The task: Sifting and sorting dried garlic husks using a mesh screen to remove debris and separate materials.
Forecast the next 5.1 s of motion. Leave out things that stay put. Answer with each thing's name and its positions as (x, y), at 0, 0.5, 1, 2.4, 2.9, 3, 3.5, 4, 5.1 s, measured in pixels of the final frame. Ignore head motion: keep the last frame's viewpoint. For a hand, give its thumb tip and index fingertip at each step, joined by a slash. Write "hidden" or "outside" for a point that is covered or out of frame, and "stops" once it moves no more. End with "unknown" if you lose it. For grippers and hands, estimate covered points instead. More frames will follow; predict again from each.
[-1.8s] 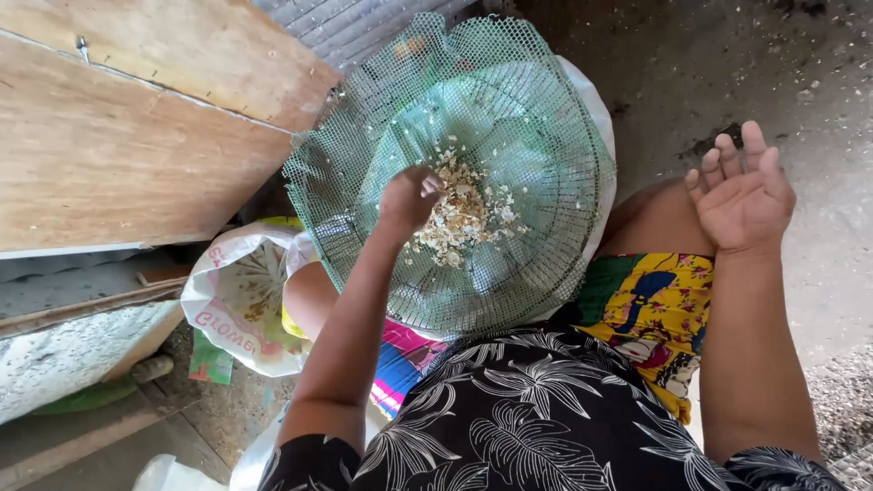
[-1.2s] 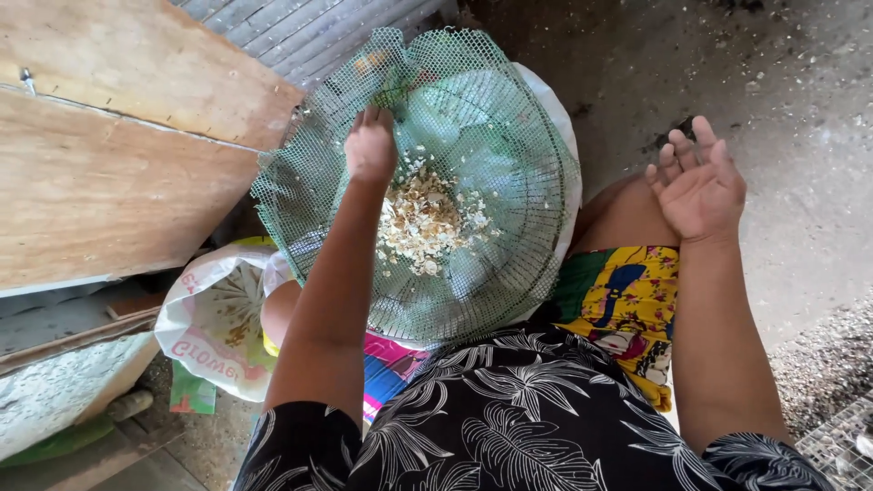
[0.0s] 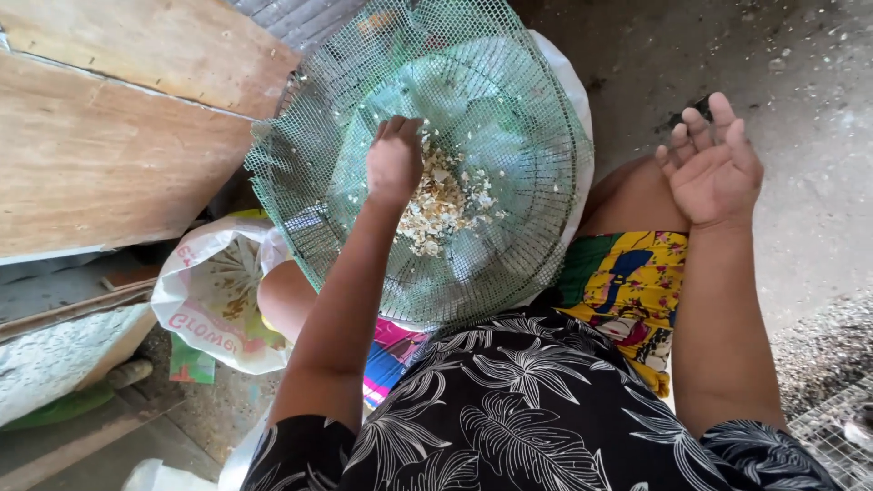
pile of dried garlic husks: (439, 200) (439, 200) (439, 200) (439, 200) (437, 186) (437, 183) (437, 184) (441, 193) (421, 194)
left hand: (405, 136)/(419, 124) (421, 128)/(424, 119) (374, 157)/(396, 140) (363, 188)/(366, 189) (431, 227)/(394, 154) (439, 241)/(441, 174) (413, 197)/(430, 192) (411, 187)/(422, 163) (387, 311)/(388, 296)
right hand: (739, 124)/(716, 100) (738, 121)/(715, 97) (733, 120)/(709, 96) (730, 120)/(711, 95) (732, 122)/(711, 96) (729, 122)/(711, 98) (730, 123)/(713, 96) (728, 126)/(711, 98) (714, 155)/(706, 118)

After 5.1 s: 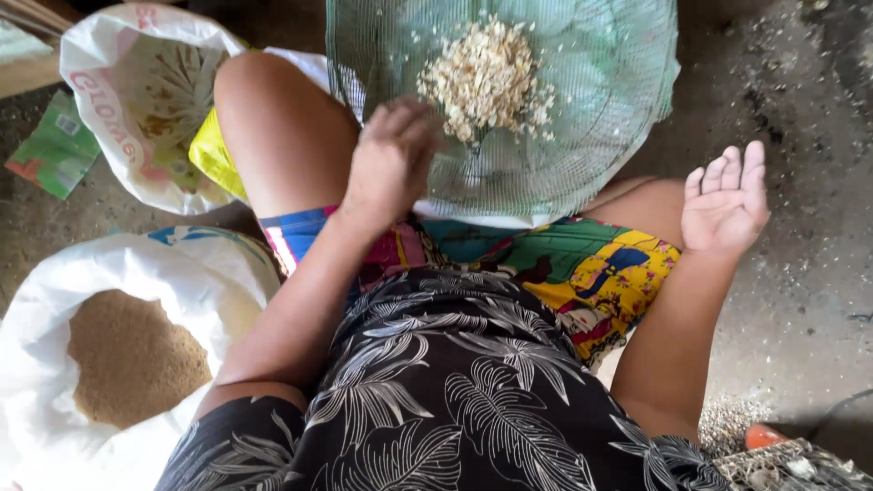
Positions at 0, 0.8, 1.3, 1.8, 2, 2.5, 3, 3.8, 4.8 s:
small yellow sack with white rolled rim: (221, 147) (245, 118) (200, 129) (225, 145) (236, 162) (255, 134) (246, 98) stops
left hand: (427, 134)/(441, 115) (271, 170)/(263, 156) (241, 206)/(247, 197) (232, 208)/(220, 210) (239, 226)/(243, 224) (269, 159)/(256, 114) (342, 35)/(324, 25) (340, 45)/(324, 24) (341, 48)/(325, 24)
right hand: (760, 169)/(759, 145) (736, 160)/(732, 139) (750, 154)/(745, 131) (742, 161)/(737, 137) (745, 162)/(740, 140) (759, 159)/(761, 139) (449, 53)/(434, 35) (439, 45)/(402, 22) (468, 99)/(403, 62)

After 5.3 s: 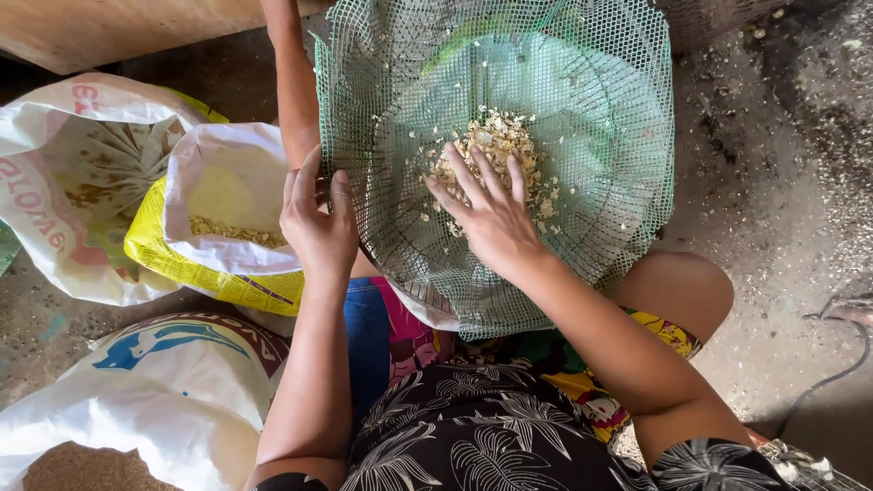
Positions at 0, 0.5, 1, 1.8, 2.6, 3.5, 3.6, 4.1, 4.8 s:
left hand: (337, 174)/(316, 149) (339, 172)/(317, 147) (335, 172)/(315, 150) (333, 170)/(312, 147) (335, 172)/(315, 150) (338, 172)/(316, 150) (337, 172)/(316, 150) (339, 173)/(316, 149) (345, 185)/(286, 138)
right hand: (490, 211)/(423, 184) (500, 222)/(435, 210) (511, 248)/(452, 241) (527, 237)/(476, 239) (492, 227)/(474, 231) (475, 229)/(463, 226) (480, 223)/(472, 230) (504, 203)/(496, 197) (596, 244)/(588, 233)

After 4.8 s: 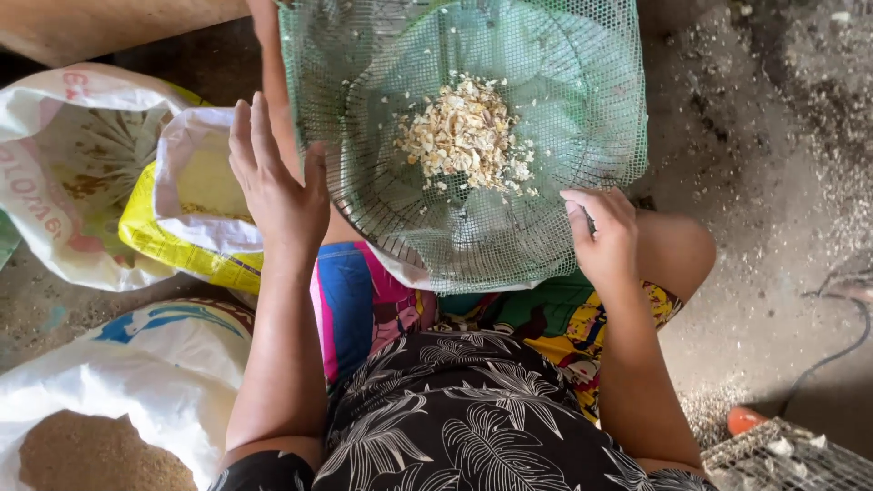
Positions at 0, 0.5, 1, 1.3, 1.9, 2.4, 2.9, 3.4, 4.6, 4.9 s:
green mesh sieve on round wire frame: (464, 120) (464, 120) (464, 120) (464, 120) (464, 120) (464, 120) (458, 118) (464, 109) (494, 109) (497, 124)
pile of dried garlic husks: (464, 134) (464, 134) (464, 134) (470, 137) (481, 148) (488, 143) (470, 132) (470, 132) (480, 122) (480, 139)
left hand: (319, 147)/(256, 95) (265, 178)/(207, 138) (382, 138)/(383, 115) (489, 172)/(526, 125) (467, 124)/(478, 122) (466, 160)/(487, 126) (414, 135)/(417, 104) (315, 114)/(317, 127) (330, 76)/(329, 104) (338, 90)/(339, 111)
right hand: (571, 205)/(563, 193) (569, 199)/(560, 191) (573, 201)/(564, 193) (567, 204)/(562, 191) (706, 203)/(705, 183) (625, 190)/(639, 174) (605, 199)/(609, 195) (627, 185)/(624, 161) (668, 179)/(708, 142) (661, 192)/(690, 169)

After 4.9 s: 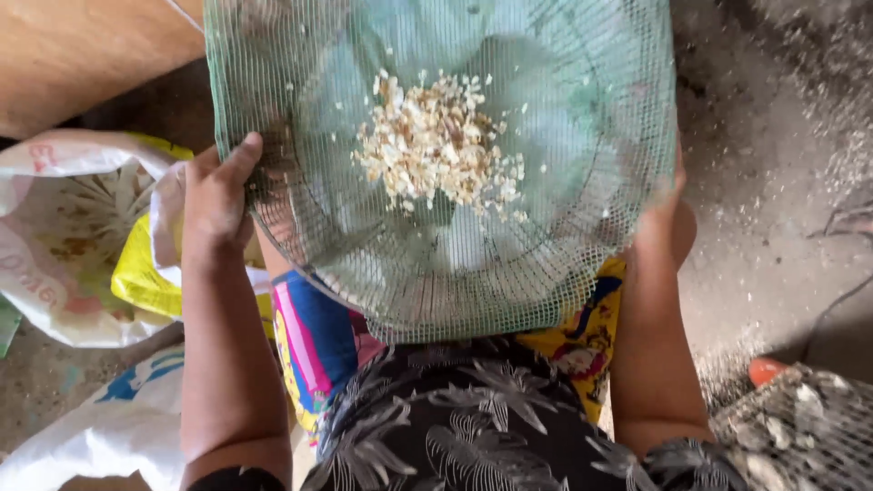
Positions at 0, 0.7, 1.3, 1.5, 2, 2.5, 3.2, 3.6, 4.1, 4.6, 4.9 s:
green mesh sieve on round wire frame: (442, 125) (445, 153) (430, 76) (425, 78) (418, 110) (441, 140) stops
pile of dried garlic husks: (431, 142) (433, 163) (418, 81) (414, 86) (413, 128) (433, 161) stops
left hand: (267, 124)/(275, 143) (298, 174)/(301, 168) (158, 95)/(149, 99) (171, 95)/(163, 109) (236, 152)/(237, 149) (310, 183)/(308, 170) (348, 103)/(352, 86) (355, 84)/(353, 83) (356, 79)/(361, 86) (405, 83)/(398, 82) (407, 90)/(405, 74)
right hand: (629, 161)/(654, 132) (622, 184)/(607, 164) (684, 144)/(720, 79) (698, 98)/(773, 43) (640, 156)/(679, 102) (635, 195)/(663, 155) (689, 157)/(684, 138) (686, 153)/(682, 135) stops

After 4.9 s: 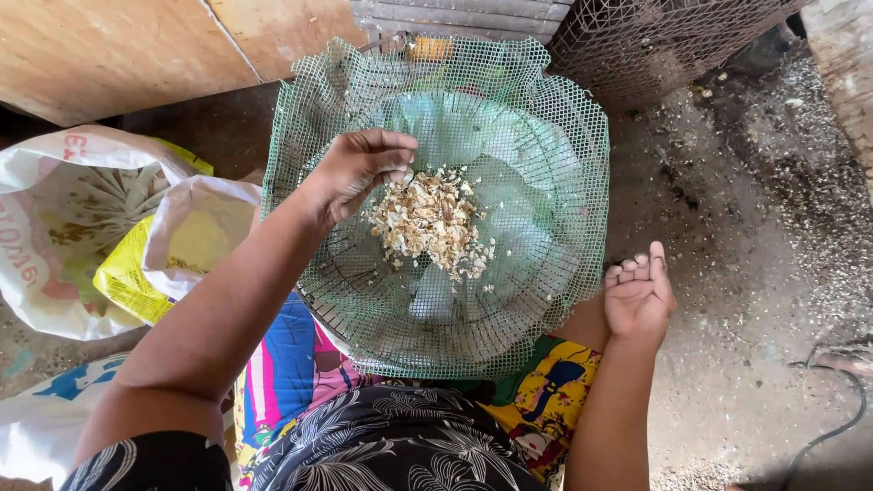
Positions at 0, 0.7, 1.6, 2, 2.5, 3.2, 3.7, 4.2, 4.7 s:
left hand: (412, 159)/(413, 146) (412, 160)/(414, 158) (407, 171)/(412, 155) (394, 165)/(399, 143) (374, 139)/(390, 127) (370, 119)/(376, 102) (355, 107)/(366, 101) (374, 121)/(369, 98) (344, 141)/(365, 136)

